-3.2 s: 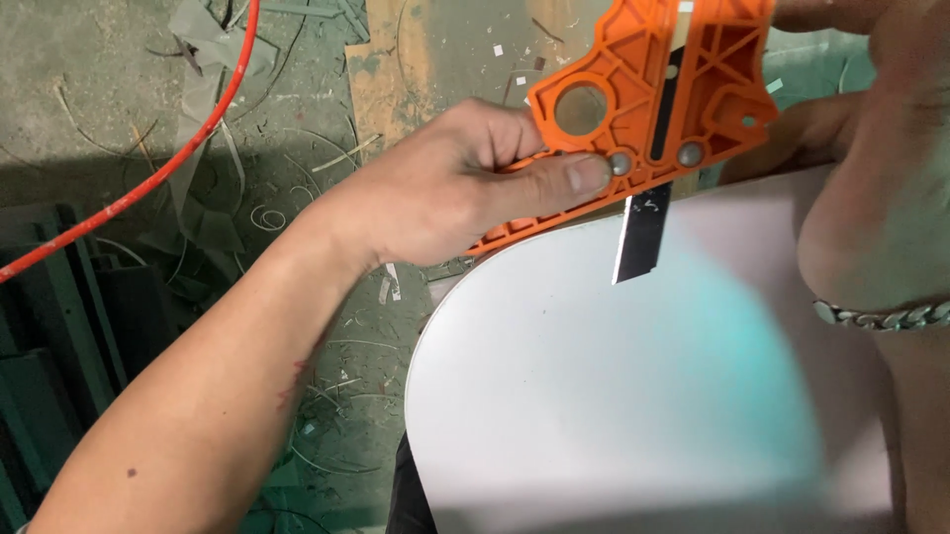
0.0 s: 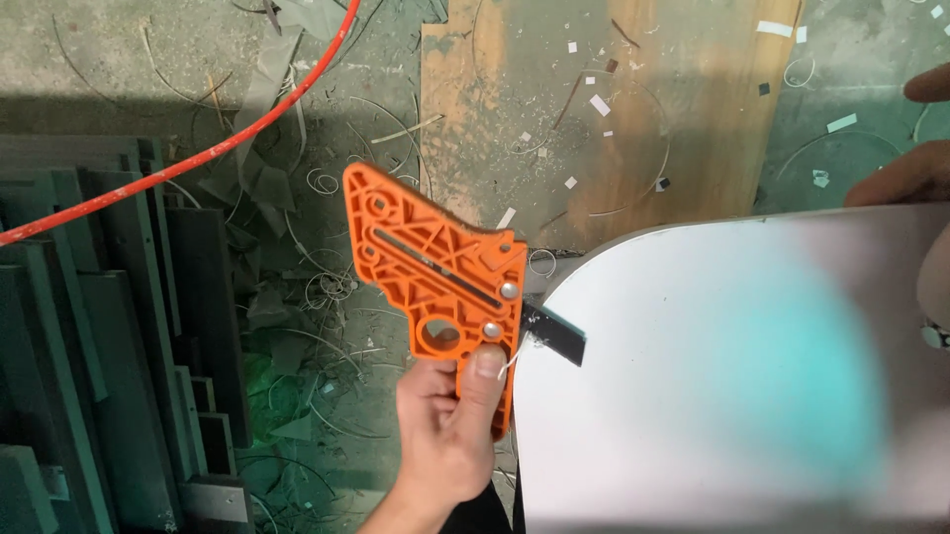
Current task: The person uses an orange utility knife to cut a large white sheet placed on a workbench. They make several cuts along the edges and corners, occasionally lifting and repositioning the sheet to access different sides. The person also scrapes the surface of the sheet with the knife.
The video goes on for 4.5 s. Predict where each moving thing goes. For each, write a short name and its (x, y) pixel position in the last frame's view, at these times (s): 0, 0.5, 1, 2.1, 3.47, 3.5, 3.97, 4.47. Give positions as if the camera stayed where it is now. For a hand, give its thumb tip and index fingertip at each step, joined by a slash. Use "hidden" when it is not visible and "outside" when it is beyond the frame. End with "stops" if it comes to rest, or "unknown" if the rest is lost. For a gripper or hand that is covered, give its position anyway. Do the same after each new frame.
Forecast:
orange utility knife: (450, 289) (452, 414) (252, 395) (380, 404) (459, 308) (450, 327) outside outside
left hand: (494, 358)/(491, 400) (513, 476)/(494, 480) (321, 442)/(389, 425) (237, 484)/(298, 419) (519, 313)/(578, 308) (515, 326)/(569, 316) outside/(524, 533) outside

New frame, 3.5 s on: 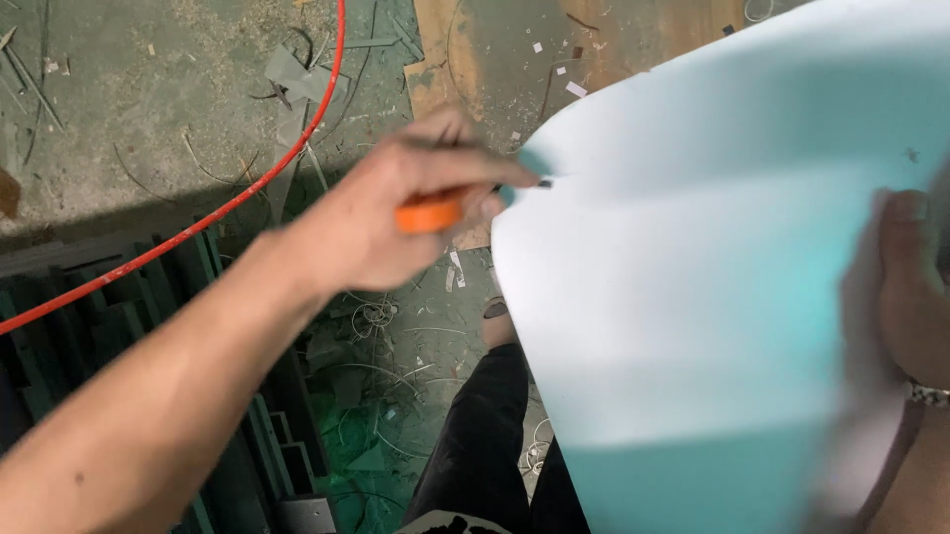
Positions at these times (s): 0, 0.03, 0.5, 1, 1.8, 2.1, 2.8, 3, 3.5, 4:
orange utility knife: (442, 208) (438, 222) (528, 475) outside (484, 241) (543, 430) outside outside (302, 302) (442, 95)
large white sheet: (727, 282) (727, 282) (727, 282) (727, 282) (727, 282) (727, 282) (727, 282) (727, 282) (943, 360) (811, 312)
left hand: (490, 203)/(532, 184) (488, 212)/(527, 192) (562, 452)/(553, 410) outside (496, 258)/(520, 223) (544, 432)/(593, 397) outside outside (348, 299)/(351, 257) (494, 115)/(533, 89)

